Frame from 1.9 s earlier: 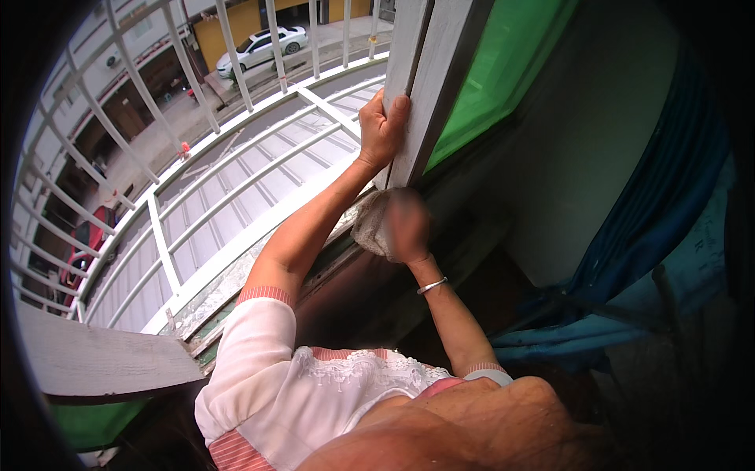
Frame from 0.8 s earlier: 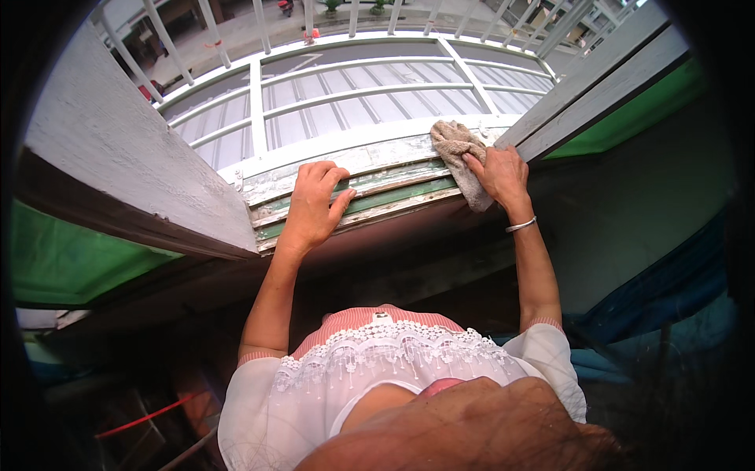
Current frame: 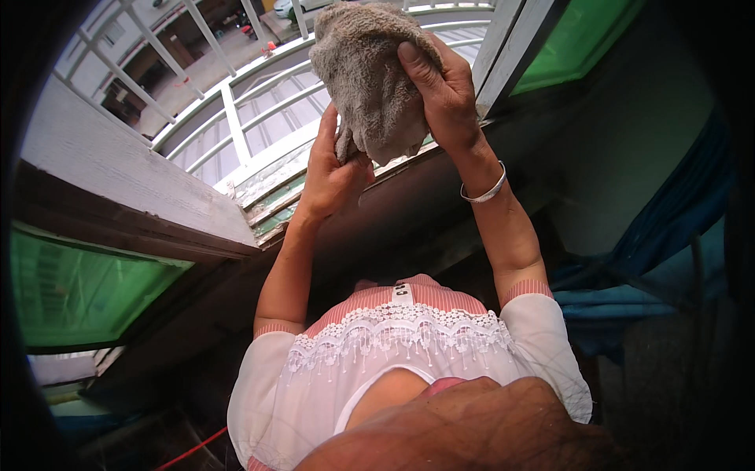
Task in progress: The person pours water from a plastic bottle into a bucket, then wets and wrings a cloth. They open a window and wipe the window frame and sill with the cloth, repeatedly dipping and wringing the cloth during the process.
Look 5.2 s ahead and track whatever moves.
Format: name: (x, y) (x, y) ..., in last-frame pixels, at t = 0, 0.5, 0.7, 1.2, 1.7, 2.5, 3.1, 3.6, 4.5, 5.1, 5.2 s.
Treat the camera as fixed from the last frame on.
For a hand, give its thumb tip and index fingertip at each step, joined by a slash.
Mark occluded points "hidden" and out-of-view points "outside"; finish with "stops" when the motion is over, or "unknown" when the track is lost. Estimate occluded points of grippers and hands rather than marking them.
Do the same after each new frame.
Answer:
gray-beige cloth: (372, 80) (387, 110) (388, 94) (381, 135) (393, 139) (390, 138) (376, 141) (350, 150) (366, 144) (381, 154) (347, 163)
left hand: (368, 149)/(335, 93) (297, 114)/(299, 102) (275, 113)/(281, 103) (332, 157)/(354, 136) (350, 170)/(371, 151) (352, 170)/(373, 153) (344, 170)/(363, 153) (342, 164)/(362, 149) (335, 122)/(352, 127) (348, 127)/(359, 131) (337, 125)/(348, 130)
right hand: (411, 46)/(392, 37) (483, 86)/(486, 77) (493, 38)/(489, 31) (450, 79)/(460, 80) (446, 108)/(464, 107) (437, 108)/(454, 105) (429, 121)/(439, 116) (374, 139)/(386, 129) (429, 103)/(436, 103) (411, 144)/(426, 141) (364, 168)/(379, 163)

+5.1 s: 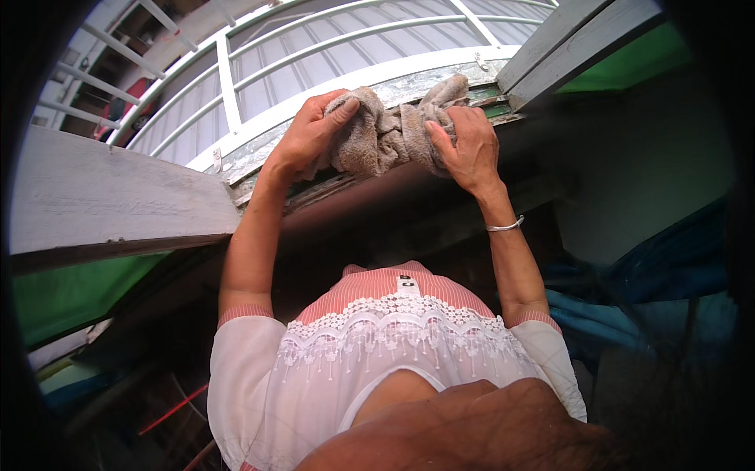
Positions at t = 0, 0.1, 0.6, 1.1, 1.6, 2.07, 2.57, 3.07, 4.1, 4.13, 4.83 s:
gray-beige cloth: (392, 133) (351, 141) (380, 130) (308, 165) (261, 195) (386, 9) (469, 215) (436, 304) (457, 345) (458, 344) (442, 356)
left hand: (356, 99)/(369, 103) (343, 95)/(356, 101) (313, 168)/(292, 140) (323, 189)/(294, 173) (318, 233)/(272, 223) (338, 208)/(315, 179) (426, 191)/(435, 159) (433, 282)/(454, 275) (459, 335)/(466, 343) (458, 333)/(467, 341) (439, 350)/(440, 352)
right hand: (428, 126)/(446, 124) (369, 148)/(388, 144) (485, 107)/(498, 97) (341, 188)/(340, 150) (281, 184)/(276, 161) outside (573, 248)/(534, 200) (472, 321)/(471, 313) (462, 392)/(464, 388) (465, 389)/(467, 385) (493, 330)/(498, 322)

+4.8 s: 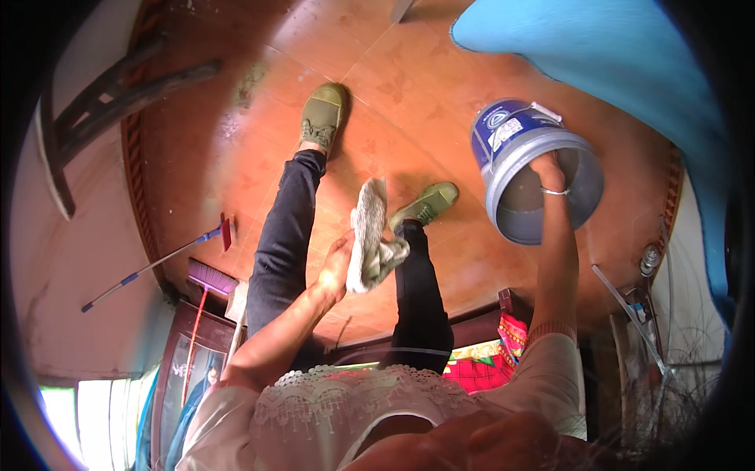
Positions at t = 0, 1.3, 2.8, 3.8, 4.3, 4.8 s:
gray-beige cloth: (373, 241) (361, 232) (208, 357) hidden hidden hidden
left hand: (356, 232)/(369, 228) (347, 247)/(353, 239) (222, 328)/(211, 299) (65, 384)/(53, 366) unknown
right hand: (519, 132)/(528, 113) (510, 139)/(506, 134) (261, 443)/(245, 427) unknown

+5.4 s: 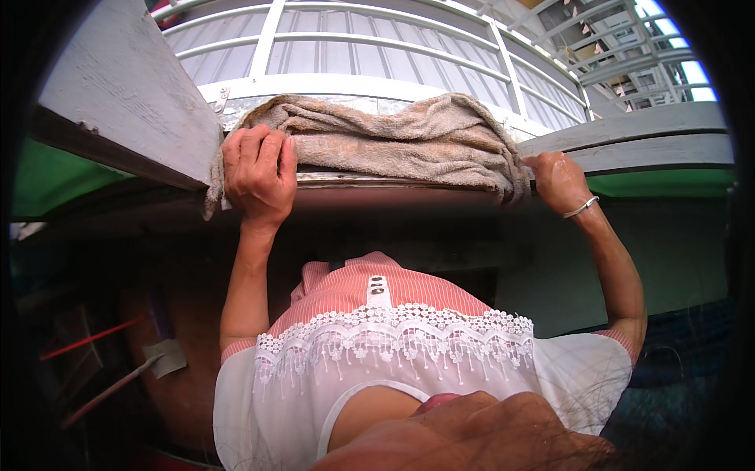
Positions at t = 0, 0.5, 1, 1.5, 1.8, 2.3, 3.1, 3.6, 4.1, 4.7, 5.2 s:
gray-beige cloth: (383, 141) (343, 132) (379, 141) (371, 141) (354, 139) (266, 128) (426, 46) (417, 42) (356, 110) (426, 101) (466, 113)
metal fork: (524, 162) (415, 137) (476, 148) (501, 157) (479, 155) hidden hidden (557, 69) (522, 166) (570, 137) (616, 108)
left hand: (288, 140)/(283, 132) (285, 140)/(281, 134) (289, 143)/(284, 137) (281, 143)/(279, 135) (285, 145)/(283, 135) (273, 172)/(257, 151) (407, 83)/(382, 37) (221, 50)/(218, 18) (261, 203)/(252, 186) (260, 106)/(258, 101) (255, 148)/(245, 145)
right hand: (538, 169)/(530, 166) (446, 144)/(430, 135) (491, 151)/(482, 149) (519, 159)/(509, 151) (498, 166)/(483, 156) (307, 125)/(300, 122) (440, 51)/(427, 54) (552, 75)/(556, 75) (529, 178)/(520, 170) (532, 60)/(534, 54) (597, 141)/(599, 132)

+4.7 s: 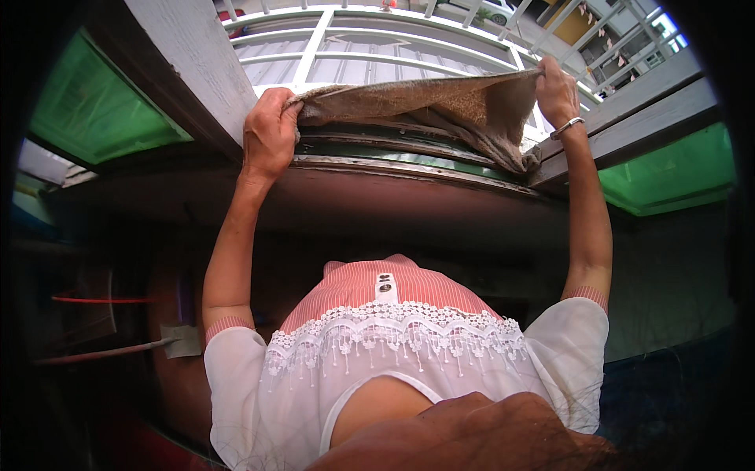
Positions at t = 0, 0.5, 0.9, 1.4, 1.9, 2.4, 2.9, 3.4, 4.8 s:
gray-beige cloth: (436, 106) (451, 99) (415, 148) (411, 145) (409, 143) (403, 150) (407, 143) (410, 139) (377, 134)
metal fork: (576, 135) (612, 94) (535, 168) (536, 166) (516, 161) (494, 156) (502, 154) (510, 153) hidden
left hand: (297, 100)/(295, 96) (284, 122)/(279, 123) (330, 146)/(322, 136) stops
right hand: (541, 71)/(542, 65) (600, 132)/(600, 123) (556, 180)/(545, 166) (549, 182)/(552, 184) (534, 173)/(536, 176) (515, 163)/(512, 166) (522, 175)/(520, 173) (541, 173)/(523, 149) (428, 149)/(428, 145)

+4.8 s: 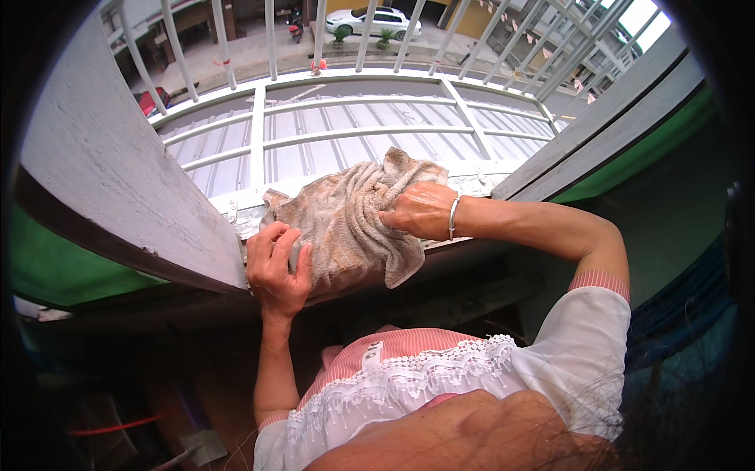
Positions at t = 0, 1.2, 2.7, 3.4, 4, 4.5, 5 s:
gray-beige cloth: (352, 224) (281, 235) (370, 138) (383, 227) (357, 230) (350, 246) (347, 244)
left hand: (306, 245)/(296, 232) (283, 273)/(259, 259) (243, 173)/(256, 162) (313, 269)/(289, 251) (286, 283)/(259, 268) (293, 286)/(279, 270) (299, 288)/(287, 275)
right hand: (403, 221)/(401, 216) (314, 216)/(305, 222) (458, 154)/(447, 145) (505, 241)/(491, 225) (296, 232)/(265, 226) (284, 230)/(262, 229) (287, 227)/(267, 228)

